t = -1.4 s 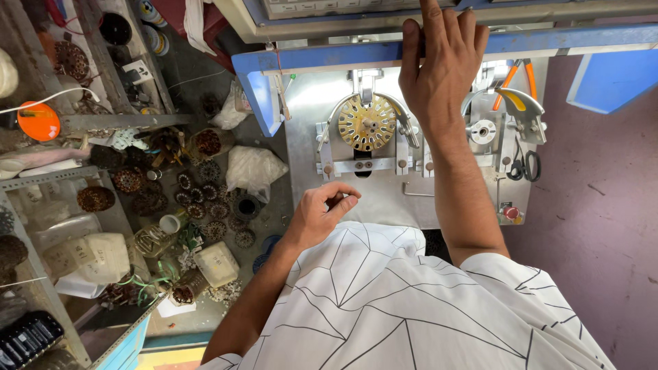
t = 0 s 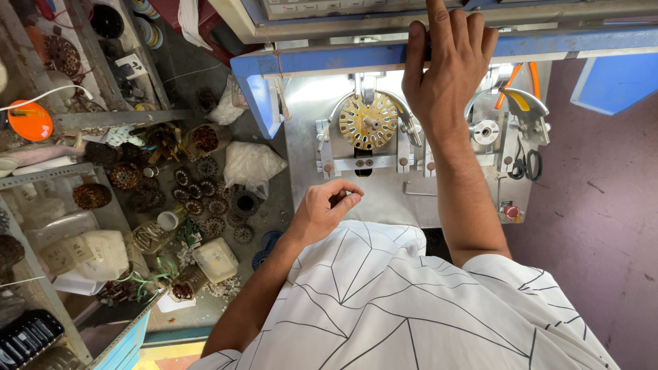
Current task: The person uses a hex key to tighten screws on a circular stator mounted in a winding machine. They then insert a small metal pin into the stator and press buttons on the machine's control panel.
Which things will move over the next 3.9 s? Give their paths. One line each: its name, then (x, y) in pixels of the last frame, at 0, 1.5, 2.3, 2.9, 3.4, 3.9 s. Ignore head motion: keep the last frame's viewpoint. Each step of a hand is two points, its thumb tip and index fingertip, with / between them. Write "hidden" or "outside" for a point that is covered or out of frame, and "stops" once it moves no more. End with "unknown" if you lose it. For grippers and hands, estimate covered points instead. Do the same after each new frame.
large L-shaped hex key: (418, 193) (443, 226) (449, 254) (467, 263) (482, 279) (482, 279)
left hand: (357, 197)/(358, 194) (333, 218)/(322, 206) (318, 232)/(312, 220) (313, 221)/(317, 212) (349, 209)/(350, 200) (387, 215)/(389, 207)
right hand: (422, 25)/outside (412, 201)/(424, 192) (418, 207)/(423, 203) (450, 207)/(451, 202) (474, 197)/(475, 188) (466, 190)/(473, 184)

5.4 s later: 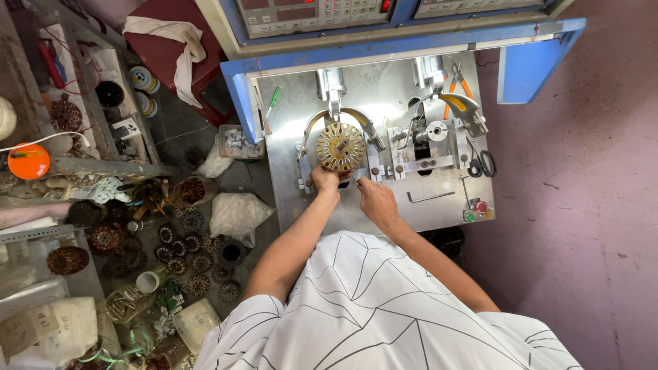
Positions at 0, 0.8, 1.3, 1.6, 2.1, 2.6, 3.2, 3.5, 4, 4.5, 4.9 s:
thin small hex key: (356, 179) (356, 186) (379, 195) (393, 197) (394, 209) stops
left hand: (339, 163)/(340, 159) (342, 167)/(341, 163) (330, 152)/(327, 149) (324, 113)/(307, 90) (320, 125)/(314, 124) (327, 129)/(319, 116) (333, 127)/(324, 107) (328, 137)/(324, 130) (331, 181)/(331, 178) (338, 188)/(338, 184) (341, 191)/(341, 187)
right hand: (360, 187)/(361, 186) (363, 187)/(359, 187) (396, 201)/(392, 203) (410, 202)/(410, 199) (375, 105)/(377, 91) (310, 60)/(327, 15) (311, 55)/(337, 8) (329, 58)/(353, 16) (358, 54)/(366, 20) (346, 55)/(350, 17) (342, 57)/(348, 17)

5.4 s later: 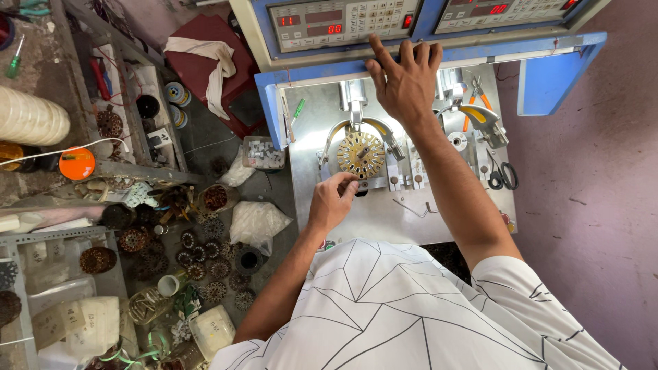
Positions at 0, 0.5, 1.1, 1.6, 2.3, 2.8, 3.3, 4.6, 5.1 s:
right hand: (370, 61)/(373, 31) (367, 59)/(374, 28) (365, 58)/(368, 26) (367, 57)/(372, 22) (365, 55)/(372, 18) (368, 55)/(371, 23) (368, 54)/(371, 23) (367, 50)/(372, 16) (366, 52)/(373, 15)

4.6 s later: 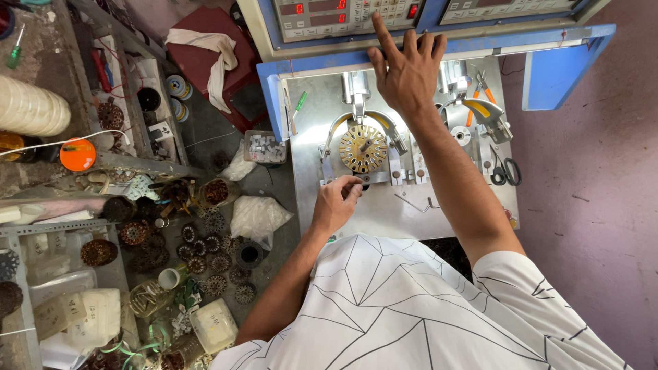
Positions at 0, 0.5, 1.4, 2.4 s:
right hand: (371, 49)/(376, 14) (370, 50)/(377, 13) (375, 55)/(396, 25) (384, 46)/(411, 9)

